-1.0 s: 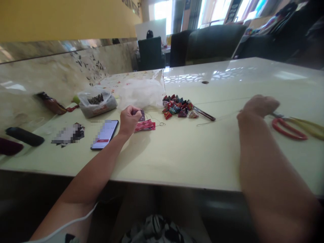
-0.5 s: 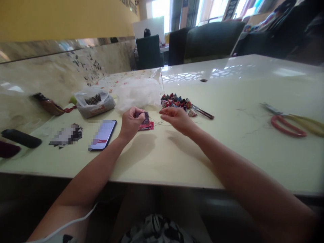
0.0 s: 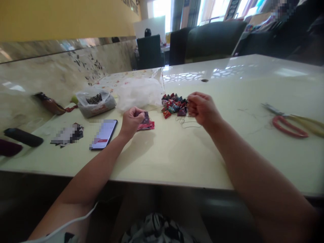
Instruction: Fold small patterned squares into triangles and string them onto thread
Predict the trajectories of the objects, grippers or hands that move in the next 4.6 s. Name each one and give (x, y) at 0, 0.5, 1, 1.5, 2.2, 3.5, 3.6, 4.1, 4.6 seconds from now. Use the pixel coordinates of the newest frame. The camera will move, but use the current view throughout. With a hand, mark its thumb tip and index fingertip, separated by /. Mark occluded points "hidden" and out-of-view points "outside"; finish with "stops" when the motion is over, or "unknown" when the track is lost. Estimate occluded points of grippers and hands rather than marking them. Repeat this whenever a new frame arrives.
purple patterned fabric square: (146, 117) (142, 116) (139, 115) (144, 116) (155, 124) stops
needle with dark thread: (183, 120) (208, 108) hidden hidden (167, 127) (162, 133) (163, 133) (163, 133) (167, 132)
left hand: (145, 114)/(144, 114) (141, 113)/(141, 113) (137, 112)/(137, 111) (145, 112)/(143, 112) (156, 118)/(153, 119) stops
right hand: (186, 98)/(193, 99) (236, 97)/(245, 95) unknown

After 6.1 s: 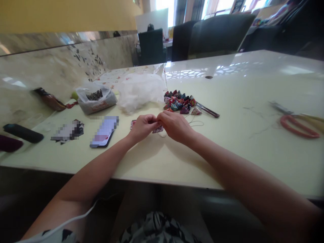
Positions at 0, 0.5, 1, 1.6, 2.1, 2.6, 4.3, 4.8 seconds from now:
purple patterned fabric square: (158, 128) (152, 120) (126, 103) (145, 105) (131, 100) (137, 103) (148, 111) (161, 123)
needle with dark thread: (164, 134) (169, 126) (206, 103) (178, 119) (183, 90) hidden (197, 120) (197, 115)
left hand: (164, 123)/(158, 125) (151, 117)/(150, 118) (123, 102)/(123, 101) (141, 105)/(141, 106) (126, 98)/(125, 99) (132, 101)/(133, 102) (146, 109)/(144, 109) (161, 118)/(157, 120)
right hand: (162, 121)/(160, 124) (179, 96)/(183, 99) (230, 79)/(235, 80) (151, 121)/(150, 119) (217, 82)/(229, 87) unknown

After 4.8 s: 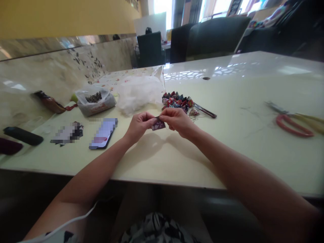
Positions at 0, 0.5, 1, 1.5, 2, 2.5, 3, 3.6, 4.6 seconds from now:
right hand: (158, 117)/(161, 120) (163, 113)/(165, 117) (161, 117)/(159, 120) stops

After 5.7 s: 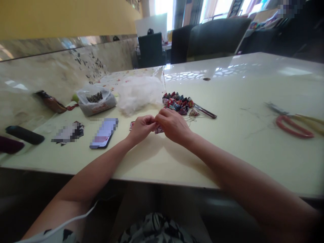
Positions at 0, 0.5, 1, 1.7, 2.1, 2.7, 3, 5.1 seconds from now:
purple patterned fabric square: (158, 129) (145, 115) (122, 103) (124, 98) (126, 99) (151, 112) (140, 107) (77, 107)
needle with dark thread: (193, 119) (178, 122) (203, 106) (162, 112) (159, 122) (160, 126) (160, 121) hidden
left hand: (163, 123)/(157, 127) (143, 113)/(143, 114) (118, 103)/(118, 102) (117, 96)/(114, 99) (119, 98)/(116, 101) (143, 113)/(142, 113) (135, 107)/(133, 107) (74, 98)/(73, 101)
right hand: (160, 121)/(159, 126) (193, 85)/(191, 88) (275, 75)/(264, 86) (187, 110)/(184, 113) (174, 115)/(170, 111) (160, 112)/(156, 110) (156, 122)/(162, 128) unknown

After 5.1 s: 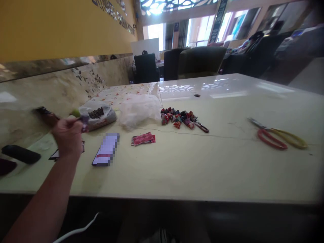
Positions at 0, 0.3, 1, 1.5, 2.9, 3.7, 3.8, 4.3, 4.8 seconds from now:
purple patterned fabric square: (85, 126) (130, 119) (142, 124) (154, 132) (144, 125) (154, 133) (155, 134) (146, 128) (156, 137)
needle with dark thread: hidden (172, 158) (168, 149) (191, 150) (182, 147) (201, 149) (201, 149) (183, 147) (202, 150)
left hand: (83, 117)/(82, 121) (129, 117)/(127, 117) (140, 125)/(140, 124) (153, 130)/(151, 131) (140, 123)/(139, 125) (153, 131)/(150, 132) (154, 132)/(151, 133) (143, 125)/(141, 127) (155, 133)/(153, 135)

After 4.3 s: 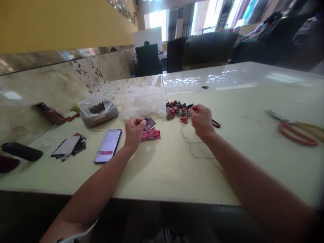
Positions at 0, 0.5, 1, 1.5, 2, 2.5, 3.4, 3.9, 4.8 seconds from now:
purple patterned fabric square: (150, 123) (160, 132) (149, 124) (139, 119) (135, 118) (139, 117) (156, 128) (154, 126) (139, 120)
needle with dark thread: (190, 143) (214, 147) (190, 144) (190, 143) (203, 142) (197, 140) (185, 136) (182, 134) (204, 141)
left hand: (147, 120)/(144, 122) (160, 128)/(157, 130) (146, 121)/(144, 122) (137, 116)/(134, 118) (132, 115)/(131, 117) (137, 115)/(135, 117) (154, 125)/(153, 126) (150, 122)/(149, 124) (135, 117)/(134, 119)
right hand: (186, 110)/(188, 112) (163, 128)/(162, 130) (175, 120)/(176, 123) (185, 118)/(185, 120) (212, 104)/(220, 105) unknown

